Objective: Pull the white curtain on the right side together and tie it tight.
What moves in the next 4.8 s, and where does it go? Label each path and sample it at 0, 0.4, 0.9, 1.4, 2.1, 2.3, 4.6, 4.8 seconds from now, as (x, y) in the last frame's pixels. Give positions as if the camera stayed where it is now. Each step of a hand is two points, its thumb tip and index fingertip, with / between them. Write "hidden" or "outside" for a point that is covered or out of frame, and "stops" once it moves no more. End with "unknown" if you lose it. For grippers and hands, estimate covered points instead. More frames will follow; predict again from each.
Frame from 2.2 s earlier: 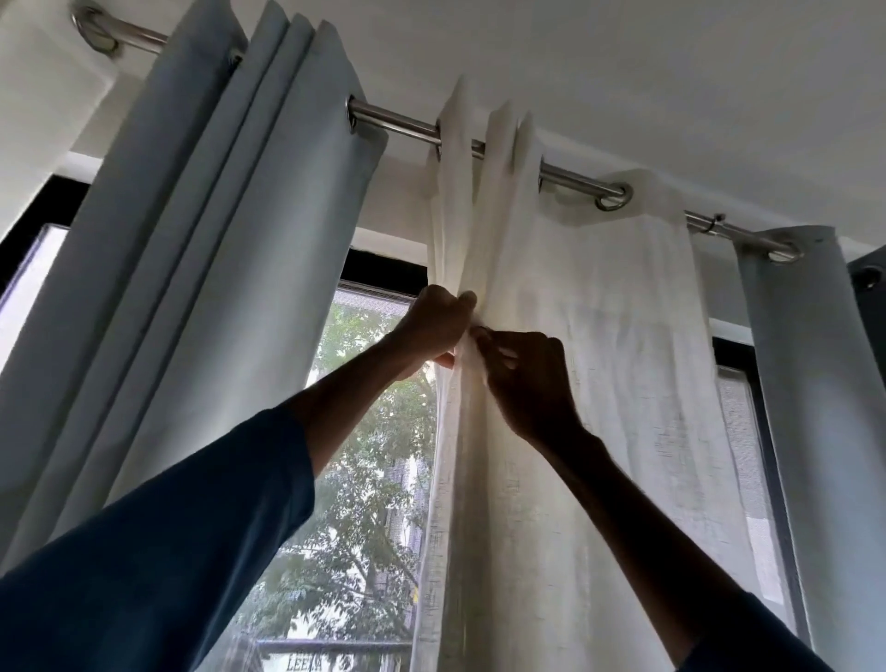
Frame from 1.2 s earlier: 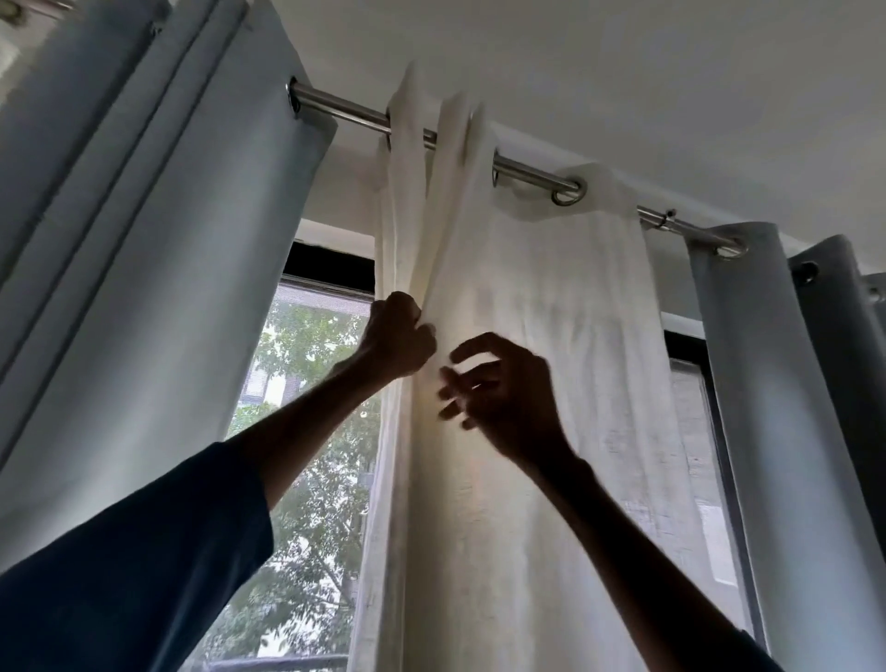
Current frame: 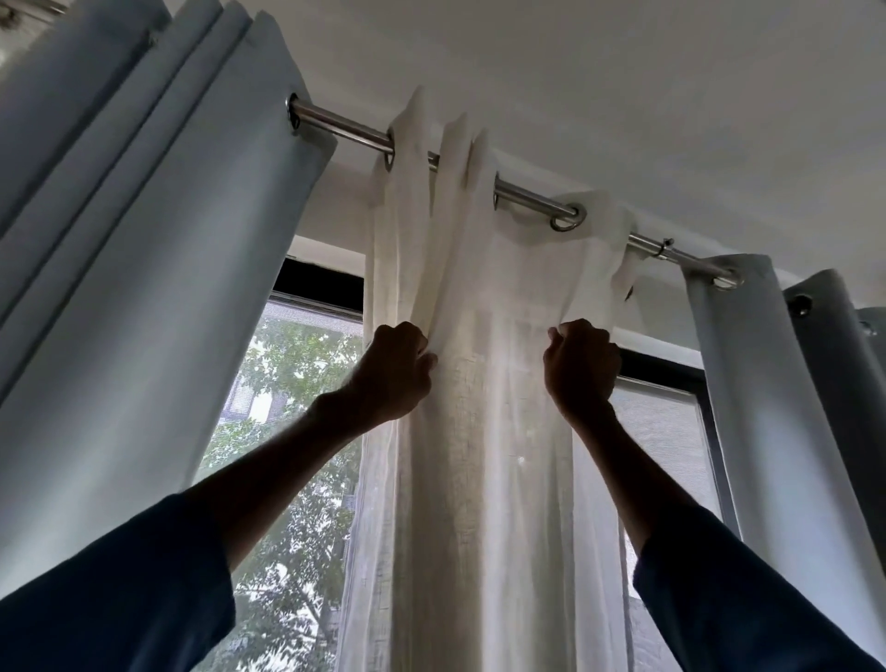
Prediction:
sheer white curtain: (491, 388) (453, 407) (446, 460) (465, 425) (446, 458) (432, 475) hidden hidden
left hand: (431, 355)/(406, 363) (430, 351)/(413, 361) (443, 327)/(428, 371) (439, 366)/(413, 359) (442, 393)/(427, 375) (456, 389)/(430, 372) unknown
right hand: (554, 331)/(565, 335) (455, 295)/(450, 309) (437, 372)/(443, 397) (512, 383)/(534, 370) (474, 403)/(482, 412) (451, 389)/(451, 408) unknown

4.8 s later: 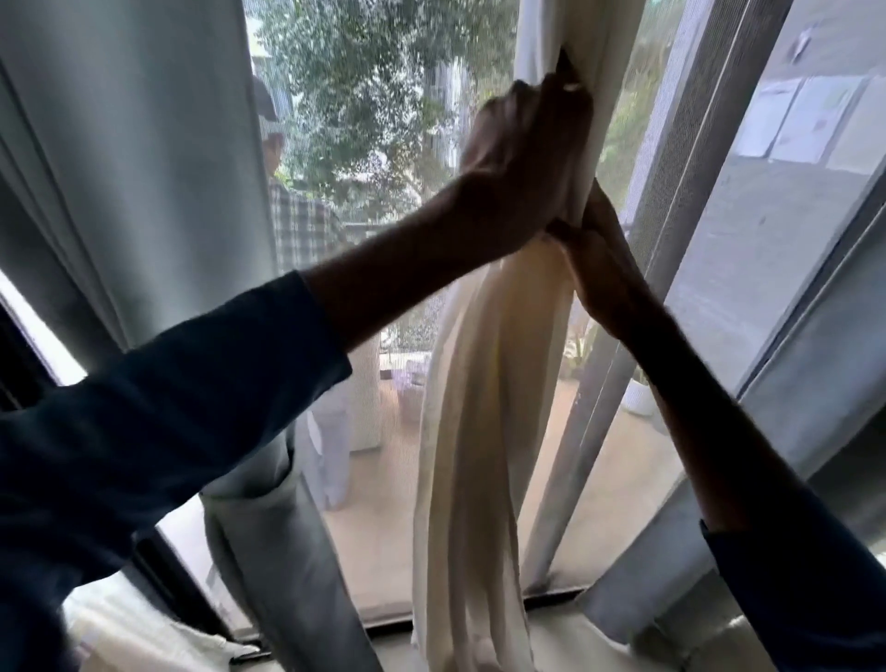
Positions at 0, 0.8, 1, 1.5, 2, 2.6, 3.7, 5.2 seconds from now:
sheer white curtain: hidden (547, 330) (555, 365) (530, 391) (547, 396) (534, 400) (481, 377) (469, 379)

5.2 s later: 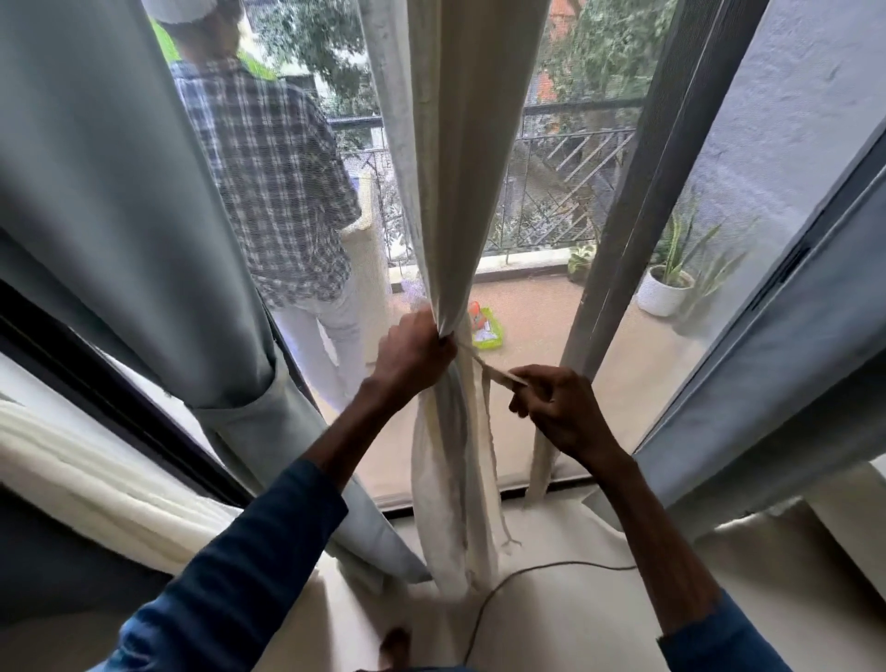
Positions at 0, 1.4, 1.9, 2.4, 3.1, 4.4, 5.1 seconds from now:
sheer white curtain: (450, 277) (472, 291) (477, 313) (496, 301) (464, 286) (477, 290) (500, 290)
left hand: (446, 331)/(432, 332) (463, 394)/(457, 377) (457, 392)/(458, 389) (473, 401)/(476, 393) (452, 333)/(424, 344) (411, 350)/(411, 358) (421, 377)/(426, 375)
right hand: (519, 387)/(505, 384) (462, 403)/(452, 403) (451, 430)/(444, 417) (460, 397)/(456, 391) (443, 399)/(448, 394) (420, 406)/(421, 395) (418, 411)/(481, 361)

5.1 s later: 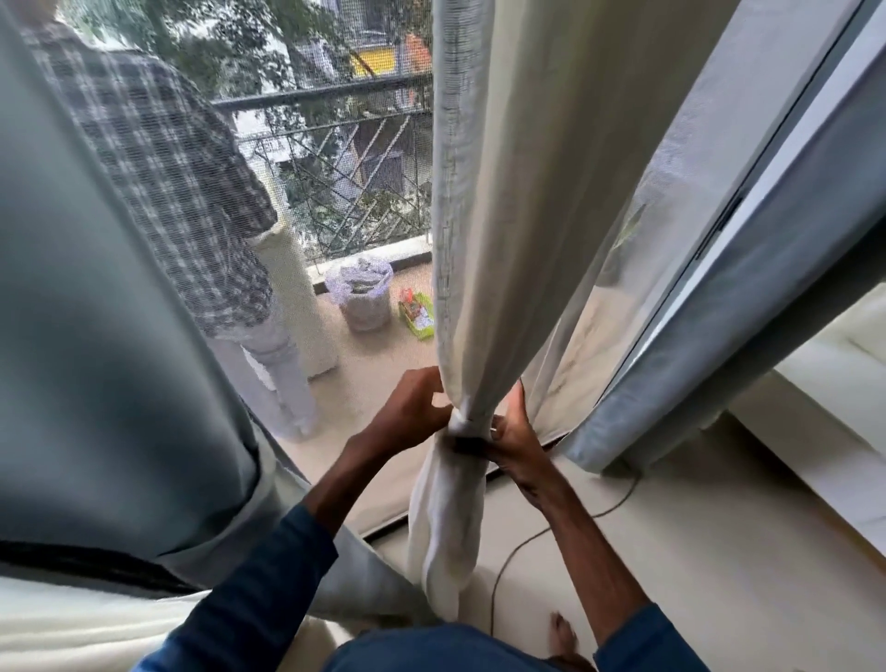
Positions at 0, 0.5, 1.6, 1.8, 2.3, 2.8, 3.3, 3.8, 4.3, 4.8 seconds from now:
sheer white curtain: (512, 291) (527, 285) (504, 266) (514, 258) (512, 253) (536, 236) (532, 249) (504, 247) (510, 242) (515, 251)
left hand: (442, 408)/(446, 404) (489, 397)/(478, 394) (481, 369)/(476, 379) (492, 370)/(485, 382) (484, 373)/(480, 376) (501, 385)/(506, 377) (492, 369)/(486, 379) (472, 366)/(469, 376) (475, 354)/(465, 363) (478, 377)/(486, 379)
right hand: (453, 450)/(500, 372) (476, 429)/(481, 404) (497, 425)/(510, 454) (496, 429)/(494, 440) (504, 428)/(488, 421) (488, 355)/(500, 361) (482, 371)/(495, 375) (472, 362)/(481, 362) (489, 381)/(487, 354) (489, 372)/(494, 352)

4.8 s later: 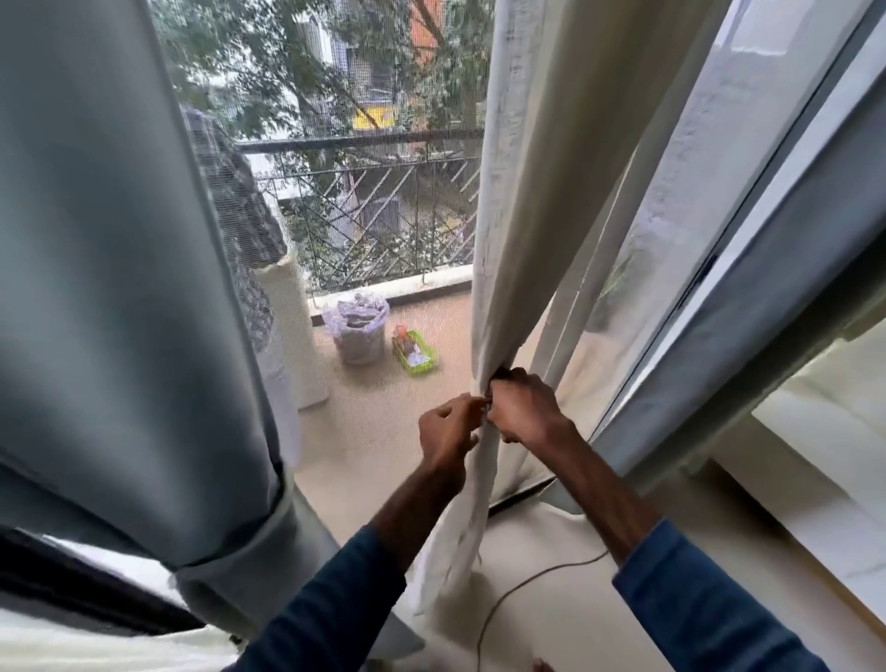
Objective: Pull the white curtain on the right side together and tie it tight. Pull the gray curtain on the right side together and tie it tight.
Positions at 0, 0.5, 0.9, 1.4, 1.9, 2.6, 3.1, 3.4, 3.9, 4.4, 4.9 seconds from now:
gray eyelet curtain: (761, 305) (761, 305) (761, 305) (761, 305) (761, 305) outside outside outside outside outside outside
left hand: (482, 405)/(489, 408) (485, 408)/(478, 403) (560, 338)/(571, 334) (840, 181)/(876, 172) outside outside unknown
right hand: (492, 402)/(496, 383) (491, 400)/(485, 388) (595, 336)/(578, 323) outside outside outside outside unknown

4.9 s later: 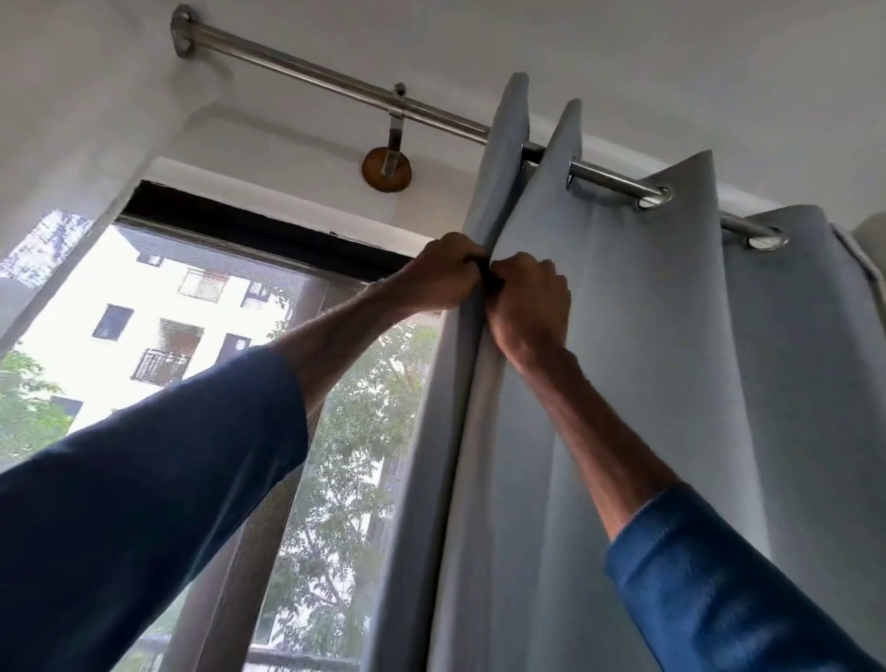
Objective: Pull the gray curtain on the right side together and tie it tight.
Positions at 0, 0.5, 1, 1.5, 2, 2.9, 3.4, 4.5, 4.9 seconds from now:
gray eyelet curtain: (630, 402) (680, 426) (656, 437) (585, 455) (617, 446) (659, 463) (644, 457) (629, 470) (585, 466)
left hand: (471, 277)/(471, 294) (524, 333)/(506, 333) (525, 340)/(494, 340) (494, 327)/(482, 330) (518, 334)/(503, 343) (579, 321)/(536, 372) (529, 376)/(519, 362) (533, 375)/(501, 364) (523, 373)/(493, 365)
right hand: (504, 274)/(495, 284) (511, 393)/(515, 391) (670, 358)/(691, 367) (515, 313)/(522, 317) (544, 381)/(542, 393) (582, 425)/(554, 422) (576, 423)/(567, 425) (681, 394)/(754, 415) (671, 399)/(669, 399)

